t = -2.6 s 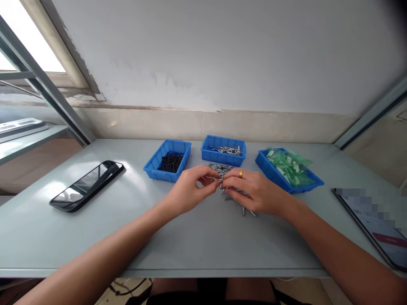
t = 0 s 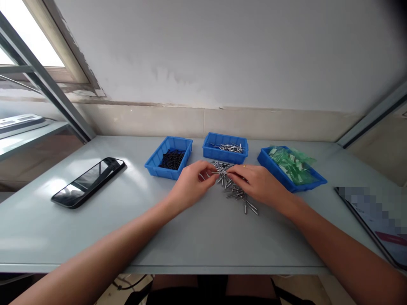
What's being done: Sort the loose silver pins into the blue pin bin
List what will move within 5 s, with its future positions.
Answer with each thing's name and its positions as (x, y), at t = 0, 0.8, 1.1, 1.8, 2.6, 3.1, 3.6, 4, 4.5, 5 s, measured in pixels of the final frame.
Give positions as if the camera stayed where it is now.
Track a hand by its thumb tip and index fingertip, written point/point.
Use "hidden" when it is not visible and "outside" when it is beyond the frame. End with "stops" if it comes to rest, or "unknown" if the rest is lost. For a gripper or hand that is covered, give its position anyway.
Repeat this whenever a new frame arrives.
silver pin: (220, 173) (222, 177) (224, 180) (220, 180) (224, 178) (222, 186) (224, 183) (221, 177) (224, 185) (222, 178)
left hand: (218, 177)/(217, 176) (223, 181)/(226, 179) (224, 183)/(226, 181) (219, 184)/(222, 182) (220, 182)/(221, 181) (221, 190)/(224, 190) (223, 187)/(226, 186) (219, 182)/(222, 182) (220, 192)/(223, 192) (220, 182)/(222, 182)
right hand: (231, 177)/(227, 178) (232, 181)/(226, 179) (230, 184)/(222, 182) (232, 182)/(227, 182) (230, 184)/(225, 175) (231, 188)/(224, 187) (228, 189)/(230, 195) (230, 187)/(228, 189) (231, 187)/(225, 186) (232, 186)/(230, 188)

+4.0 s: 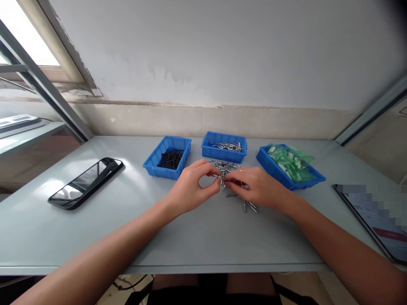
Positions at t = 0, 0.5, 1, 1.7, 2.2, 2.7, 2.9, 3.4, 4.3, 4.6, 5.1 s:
silver pin: (219, 176) (223, 184) (221, 177) (221, 179) (218, 176) (216, 169) (218, 174) hidden hidden hidden hidden
left hand: (218, 181)/(221, 181) (219, 191)/(222, 191) (219, 181)/(220, 181) (219, 185)/(222, 184) (217, 180)/(219, 180) (217, 173)/(218, 174) (221, 176)/(221, 175) (218, 187)/(221, 182) (219, 192)/(221, 189) (222, 193)/(219, 192) (213, 182)/(214, 184)
right hand: (229, 186)/(227, 188) (230, 186)/(224, 185) (231, 185)/(229, 187) (234, 181)/(231, 182) (232, 182)/(230, 184) (230, 193)/(226, 187) (232, 190)/(233, 191) (229, 175)/(223, 156) (229, 186)/(226, 189) (227, 188)/(226, 191) (230, 181)/(225, 178)

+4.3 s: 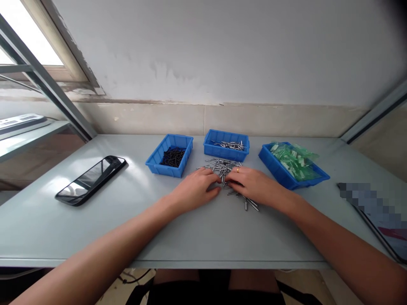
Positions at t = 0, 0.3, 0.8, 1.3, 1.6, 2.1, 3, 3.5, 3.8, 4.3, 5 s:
left hand: (220, 189)/(222, 186) (223, 190)/(220, 189) (214, 179)/(215, 181) (219, 176)/(219, 176) (221, 179)/(222, 176) (222, 180)/(224, 178) (222, 176)/(223, 175) (221, 176)/(223, 174) (223, 187)/(224, 189) (224, 176)/(226, 175) (227, 183)/(227, 187)
right hand: (230, 183)/(228, 186) (228, 185)/(227, 189) (231, 179)/(227, 175) (229, 178)/(225, 179) (229, 180)/(225, 182) (231, 179)/(225, 179) (230, 180)/(225, 181) (234, 175)/(229, 175) (229, 185)/(224, 186) (230, 181)/(228, 177) (232, 182)/(229, 181)

